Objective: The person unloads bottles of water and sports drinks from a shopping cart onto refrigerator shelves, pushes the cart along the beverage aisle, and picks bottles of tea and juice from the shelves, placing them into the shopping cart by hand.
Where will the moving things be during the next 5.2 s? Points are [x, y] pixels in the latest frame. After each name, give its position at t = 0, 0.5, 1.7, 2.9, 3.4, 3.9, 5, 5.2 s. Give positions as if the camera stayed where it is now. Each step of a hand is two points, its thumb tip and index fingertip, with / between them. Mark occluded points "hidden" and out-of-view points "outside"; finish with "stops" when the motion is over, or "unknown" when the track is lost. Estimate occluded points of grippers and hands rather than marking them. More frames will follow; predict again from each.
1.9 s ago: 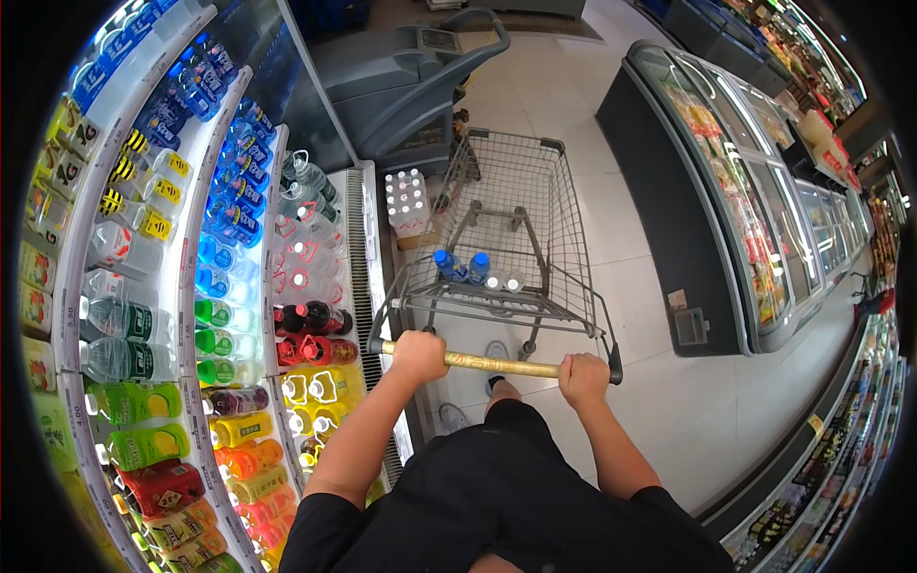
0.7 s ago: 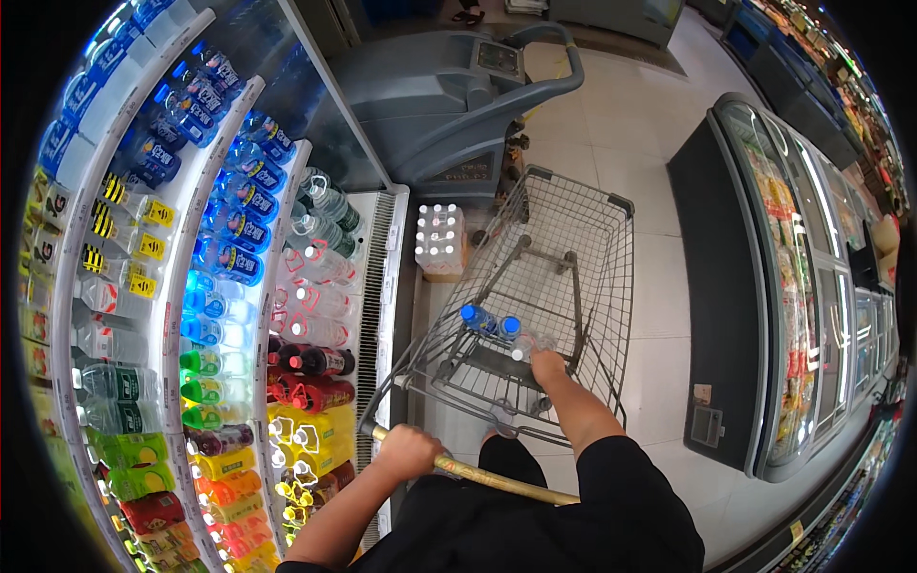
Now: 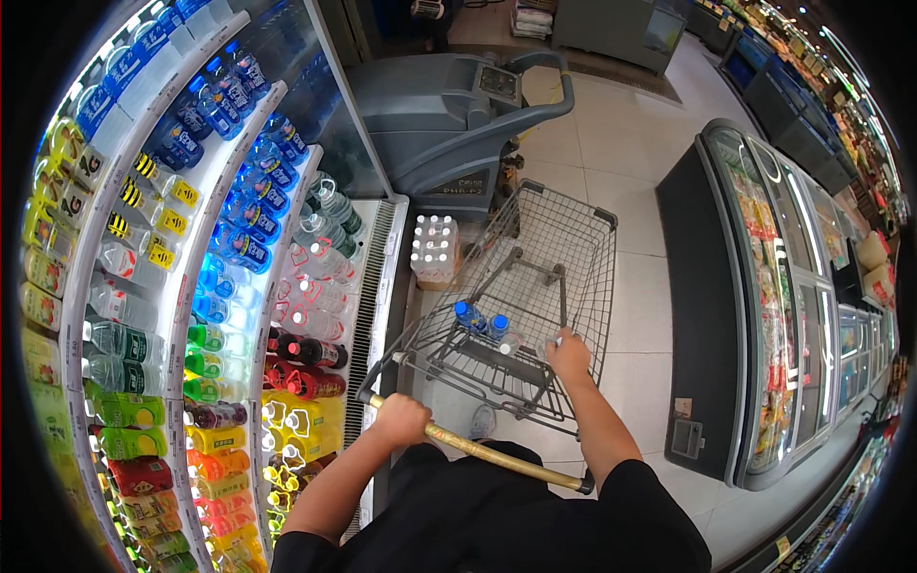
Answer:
clear water bottle with red and white label: [559, 345] [546, 312] [452, 301] [449, 320] [445, 325] [446, 327] [402, 333] [402, 334]
left hand: [430, 430]/[418, 425] [480, 425]/[465, 383] [417, 401]/[394, 344] [410, 413]/[379, 361] [406, 421]/[373, 369] [413, 421]/[383, 370] [364, 439]/[330, 390] [368, 437]/[333, 387]
right hand: [553, 344]/[561, 337] [593, 332]/[603, 322] [441, 390]/[445, 335] [420, 403]/[425, 348] [419, 407]/[423, 353] [427, 407]/[429, 356] [381, 425]/[378, 371] [383, 425]/[378, 373]

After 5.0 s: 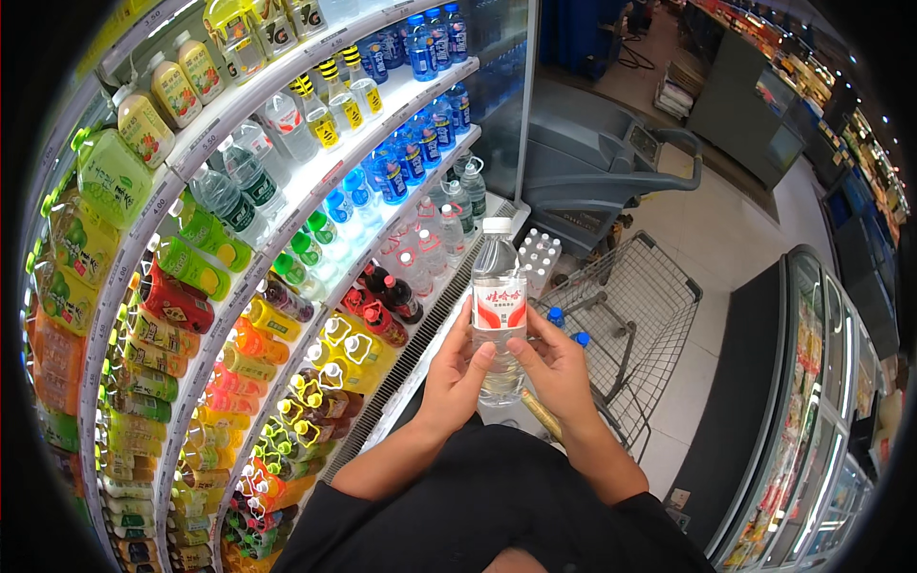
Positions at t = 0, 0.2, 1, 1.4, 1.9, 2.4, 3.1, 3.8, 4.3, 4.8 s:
clear water bottle with red and white label: [499, 309] [505, 310] [553, 316] [555, 319] [548, 317] [514, 313] [415, 279] [316, 156] [281, 142] [271, 138]
left hand: [493, 349]/[477, 299] [496, 349]/[479, 298] [529, 350]/[516, 299] [530, 354]/[524, 303] [532, 370]/[515, 308] [510, 338]/[505, 304] [420, 302]/[404, 278] [342, 199]/[307, 173] [313, 176]/[282, 160] [314, 173]/[271, 157]
right hand: [510, 344]/[522, 302] [512, 345]/[524, 303] [552, 349]/[563, 311] [560, 354]/[562, 316] [547, 348]/[545, 315] [505, 364]/[542, 314] [430, 312]/[427, 277] [335, 184]/[345, 153] [304, 166]/[300, 142] [292, 161]/[293, 133]

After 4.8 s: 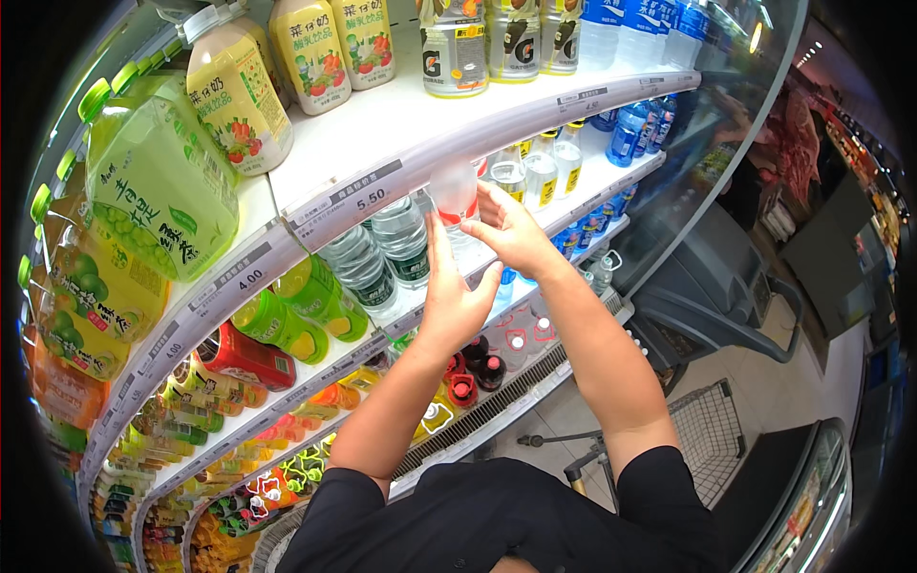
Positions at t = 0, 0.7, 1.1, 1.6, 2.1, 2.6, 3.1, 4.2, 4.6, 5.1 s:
clear water bottle with red and white label: [624, 484] [624, 484] [624, 484] [624, 484] [624, 484] [624, 484] [624, 484] [614, 480] [639, 499] [699, 515]
left hand: [493, 266]/[436, 212] [522, 288]/[445, 241] [522, 301]/[454, 249] [599, 455]/[616, 435] [596, 508]/[611, 492] [606, 515]/[614, 494] [606, 512]/[619, 493] [602, 519]/[613, 500] [603, 517]/[614, 500] [607, 524]/[631, 497]
right hand: [462, 228]/[467, 180] [458, 246]/[462, 198] [472, 258]/[478, 215] [664, 382]/[656, 386] [635, 506]/[635, 508] [625, 515]/[625, 514] [625, 510]/[626, 508] [611, 485]/[609, 481] [640, 500]/[649, 496] [704, 521]/[714, 513]

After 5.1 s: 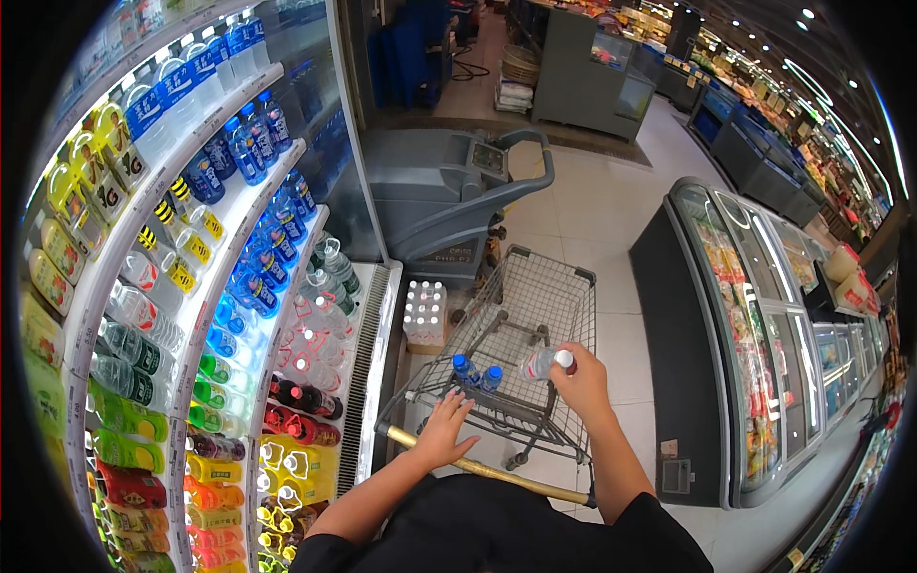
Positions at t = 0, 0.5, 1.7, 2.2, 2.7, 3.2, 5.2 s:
clear water bottle with red and white label: [546, 364] [492, 402] [458, 381] [455, 386] [440, 388] [445, 389] [437, 393]
left hand: [477, 438]/[471, 402] [501, 440]/[487, 384] [453, 421]/[428, 371] [446, 435]/[407, 377] [434, 428]/[418, 376] [416, 427]/[402, 379] [441, 428]/[406, 376]
right hand: [554, 365]/[561, 350] [512, 383]/[521, 334] [479, 424]/[484, 373] [491, 416]/[477, 374] [473, 422]/[465, 374] [473, 426]/[472, 371] [456, 432]/[462, 378]

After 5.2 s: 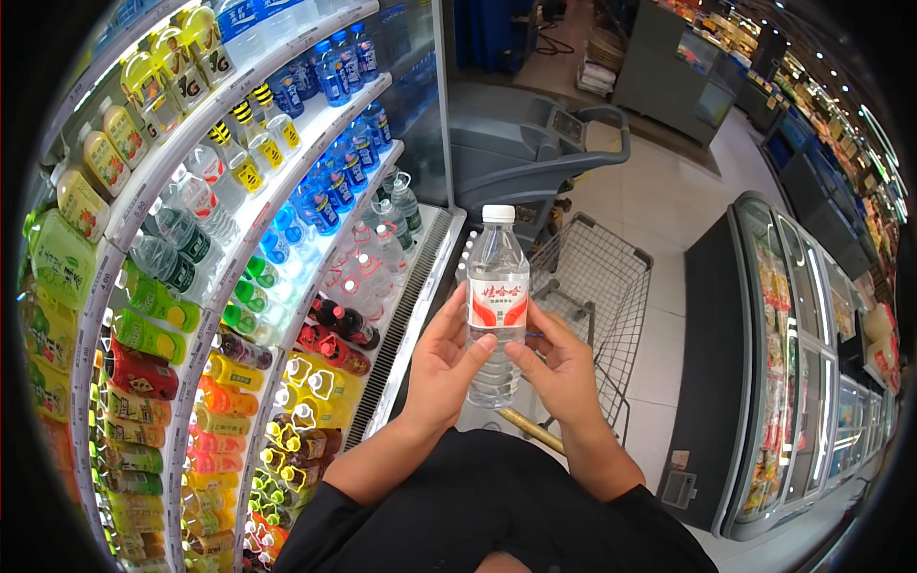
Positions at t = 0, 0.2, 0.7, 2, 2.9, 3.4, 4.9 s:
clear water bottle with red and white label: [497, 305] [498, 304] [515, 301] [509, 305] [442, 292] [314, 251] [225, 171]
left hand: [495, 339]/[469, 282] [495, 339]/[472, 283] [508, 336]/[484, 281] [499, 339]/[481, 291] [447, 329]/[421, 286] [345, 293]/[304, 265] [273, 197]/[225, 188]
right hand: [507, 349]/[524, 295] [508, 349]/[524, 296] [519, 347]/[537, 295] [513, 348]/[536, 297] [465, 328]/[472, 279] [345, 269]/[336, 234] [246, 184]/[244, 161]

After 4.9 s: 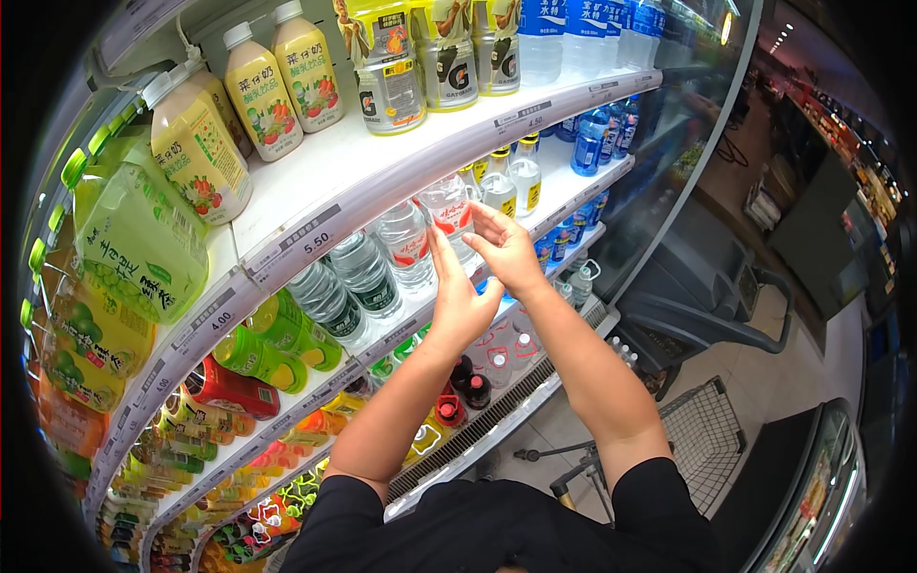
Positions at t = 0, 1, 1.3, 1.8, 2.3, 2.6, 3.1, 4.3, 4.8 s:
blue sports drink bottle: hidden hidden hidden hidden hidden [621, 474] [621, 474] [620, 488] [681, 504]
left hand: [496, 278]/[435, 228] [505, 278]/[435, 238] [507, 283]/[438, 250] [503, 289]/[447, 259] [573, 491]/[589, 462] [565, 529]/[613, 494] [566, 555]/[610, 508] [567, 562]/[615, 521] [569, 559]/[618, 519]
right hand: [464, 238]/[469, 201] [464, 244]/[473, 210] [459, 253]/[469, 220] [463, 261]/[481, 230] [623, 462]/[626, 454] [623, 553]/[630, 548] [631, 569]/[639, 565] [619, 492]/[630, 484] [680, 502]/[693, 498]

